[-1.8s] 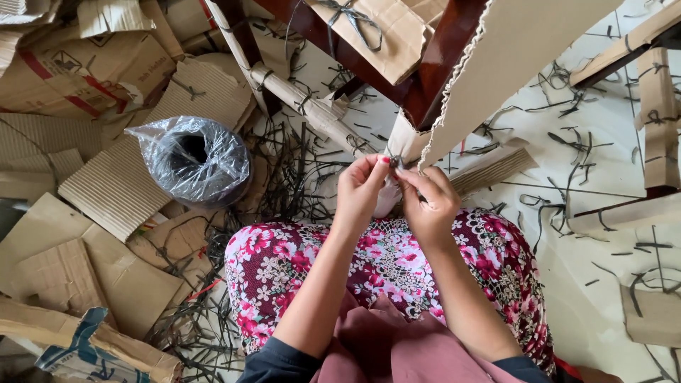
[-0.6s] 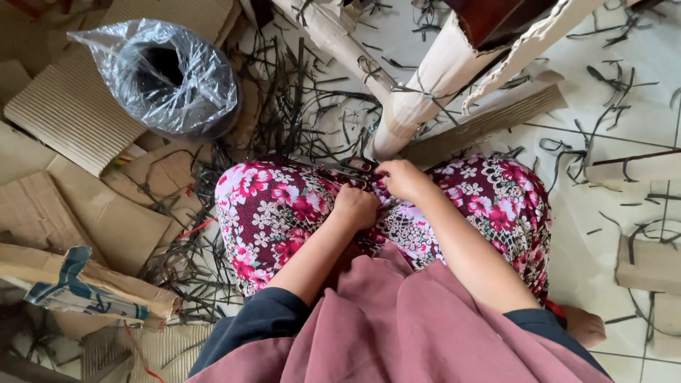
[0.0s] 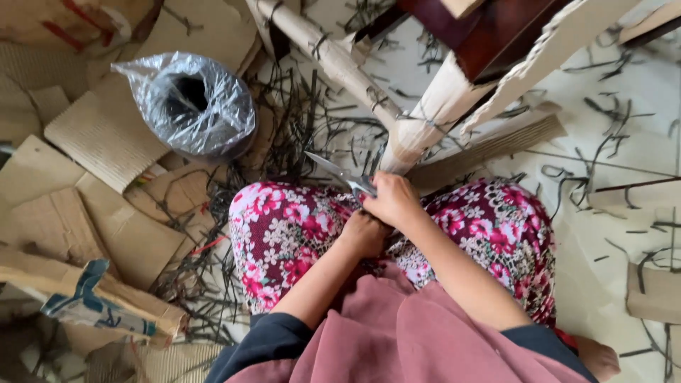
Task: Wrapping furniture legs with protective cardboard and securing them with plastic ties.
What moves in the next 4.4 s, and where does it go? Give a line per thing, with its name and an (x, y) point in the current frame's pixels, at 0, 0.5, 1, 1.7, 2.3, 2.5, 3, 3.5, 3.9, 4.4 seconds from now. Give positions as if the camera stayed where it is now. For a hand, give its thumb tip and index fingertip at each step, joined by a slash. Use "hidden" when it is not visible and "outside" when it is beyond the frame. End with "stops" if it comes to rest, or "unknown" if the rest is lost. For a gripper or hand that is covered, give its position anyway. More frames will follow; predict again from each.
black-handled scissors: (349, 180) (463, 253) (456, 208) (441, 212) (405, 217) (401, 222) (391, 224) (389, 222) stops
black plastic tie: hidden hidden hidden hidden (370, 170) (372, 176) (352, 181) (359, 173) (291, 105) (366, 169)
left hand: (383, 234)/(383, 231) (430, 134)/(453, 146) (412, 135)/(419, 149) (345, 158)/(331, 141) (352, 162)/(359, 155) (354, 167)/(359, 158) (340, 176)/(347, 172) (313, 143)/(307, 126) (287, 114)/(288, 104) (362, 179)/(360, 174)
right hand: (364, 199)/(376, 191) (467, 302)/(451, 254) (483, 255)/(441, 228) (447, 226)/(449, 231) (415, 245)/(437, 251) (410, 248)/(430, 252) (402, 256)/(418, 247) (394, 253)/(413, 245) (393, 254)/(409, 243) (398, 250)/(410, 243)

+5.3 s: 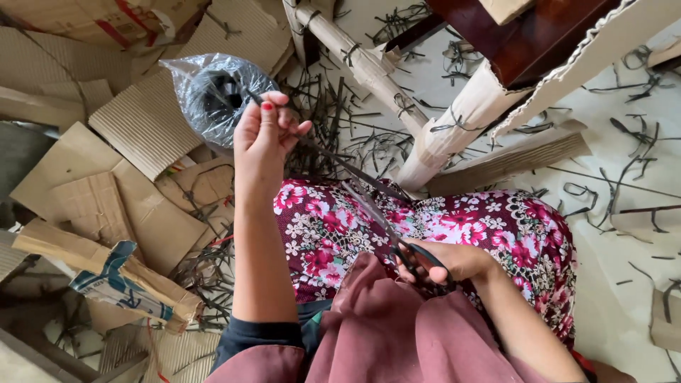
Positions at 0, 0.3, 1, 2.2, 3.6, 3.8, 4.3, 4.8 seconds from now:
black-handled scissors: (392, 234) (387, 214) (410, 219) (416, 241) (384, 236) (387, 205) (398, 198) (391, 202)
black plastic tie: (314, 147) (312, 116) (363, 179) (420, 144) (312, 128) (336, 135) (359, 141) (335, 147)
left hand: (262, 104)/(282, 102) (322, 112)/(319, 109) (388, 157)/(399, 141) (415, 182)/(439, 168) (335, 129)/(341, 99) (365, 138)/(374, 115) (393, 144)/(405, 134) (372, 141)/(355, 151)
right hand: (439, 280)/(382, 264) (456, 238)/(369, 251) (468, 247)/(404, 250) (443, 245)/(429, 260) (433, 236)/(391, 241) (459, 242)/(373, 228) (468, 231)/(391, 227) (450, 240)/(379, 228)

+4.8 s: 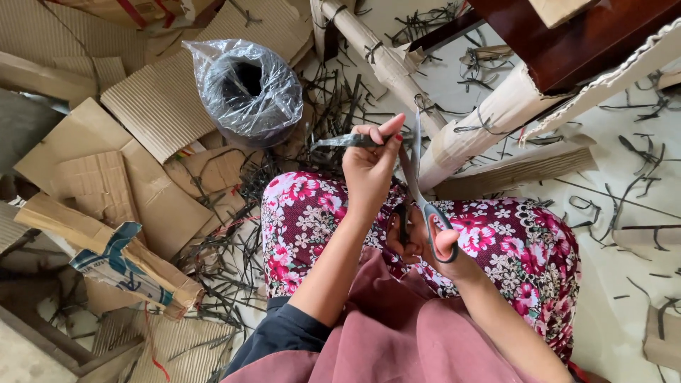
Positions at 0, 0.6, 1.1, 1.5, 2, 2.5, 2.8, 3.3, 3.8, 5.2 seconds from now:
black-handled scissors: (417, 197) (417, 199) (400, 206) (409, 200) (426, 191) (456, 174) stops
black plastic tie: (356, 140) (355, 143) (358, 144) (392, 157) (432, 162) (453, 181) (489, 187) (454, 179) (473, 192) (463, 177)
left hand: (396, 137)/(378, 145) (390, 132)/(370, 141) (388, 135)/(371, 127) (431, 163)/(424, 126) (437, 187)/(437, 125) (412, 176)/(402, 127) (460, 197)/(465, 205) (439, 193)/(442, 195) (375, 208)/(374, 208) (477, 182)/(488, 204)
right hand: (466, 241)/(391, 225) (432, 226)/(420, 233) (398, 213)/(396, 218) (439, 176)/(446, 162) (457, 177)/(455, 186) (514, 173)/(501, 189) (574, 165)/(557, 176) (475, 196)/(474, 170) (580, 168)/(570, 175) (434, 253)/(437, 257)

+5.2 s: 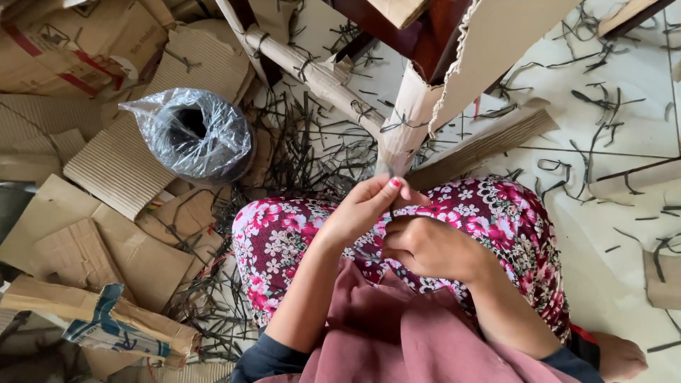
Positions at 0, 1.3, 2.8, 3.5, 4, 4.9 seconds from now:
black plastic tie: (392, 176) (433, 140) (402, 108) (405, 157) (400, 177) (397, 173)
left hand: (401, 179)/(418, 197) (353, 156)/(362, 151) (392, 96)/(401, 89) (352, 173)/(347, 158) (390, 183)/(390, 179) (397, 178)/(404, 178)
right hand: (385, 254)/(390, 257) (502, 146)/(503, 140) (465, 111)/(425, 135) (425, 158)/(424, 152) (412, 183)/(409, 181) (404, 181)/(403, 169)

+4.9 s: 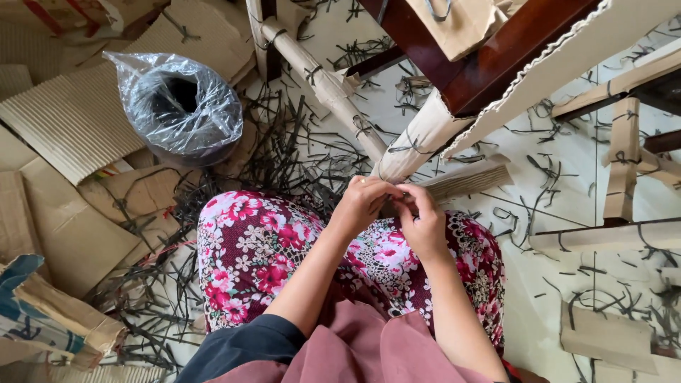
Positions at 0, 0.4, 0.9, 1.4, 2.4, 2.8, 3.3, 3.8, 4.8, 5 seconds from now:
black plastic tie: (392, 189) (391, 181) (384, 188) (385, 188) (400, 174) (399, 173) (404, 175) (410, 189) (400, 177) (399, 179)
left hand: (390, 194)/(398, 195) (389, 177)/(385, 176) (388, 196)/(387, 188) (365, 172)/(374, 182) (390, 174)/(384, 169) (387, 172)/(384, 174) (395, 179)/(399, 184) (407, 182)/(404, 177) (396, 181)/(397, 179) (395, 180)/(392, 172)
right hand: (395, 198)/(399, 186) (390, 192)/(386, 190) (384, 198)/(382, 195) (397, 192)/(396, 190) (413, 173)/(410, 171) (413, 173)/(409, 172) (412, 174)/(408, 174) (403, 209)/(401, 208) (407, 187)/(400, 181) (396, 188)/(399, 182)

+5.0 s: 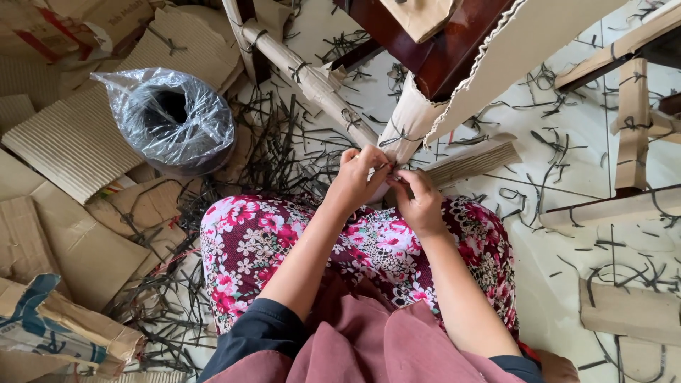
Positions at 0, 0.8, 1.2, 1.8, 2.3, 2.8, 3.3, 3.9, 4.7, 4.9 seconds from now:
left hand: (387, 171)/(383, 163) (390, 182)/(379, 160) (387, 180)/(370, 179) (383, 176)/(371, 171) (381, 174)/(370, 170) (379, 175)/(373, 176) (364, 158)/(346, 164) (362, 147)/(350, 153) (380, 162)/(375, 159) (383, 165)/(379, 165)
right hand: (389, 179)/(392, 173) (397, 175)/(388, 174) (395, 174)/(390, 170) (403, 181)/(408, 163) (394, 175)/(399, 168) (400, 166)/(404, 167) (408, 166)/(409, 171) (396, 175)/(396, 179) (390, 172)/(392, 177) (389, 172)/(392, 177)

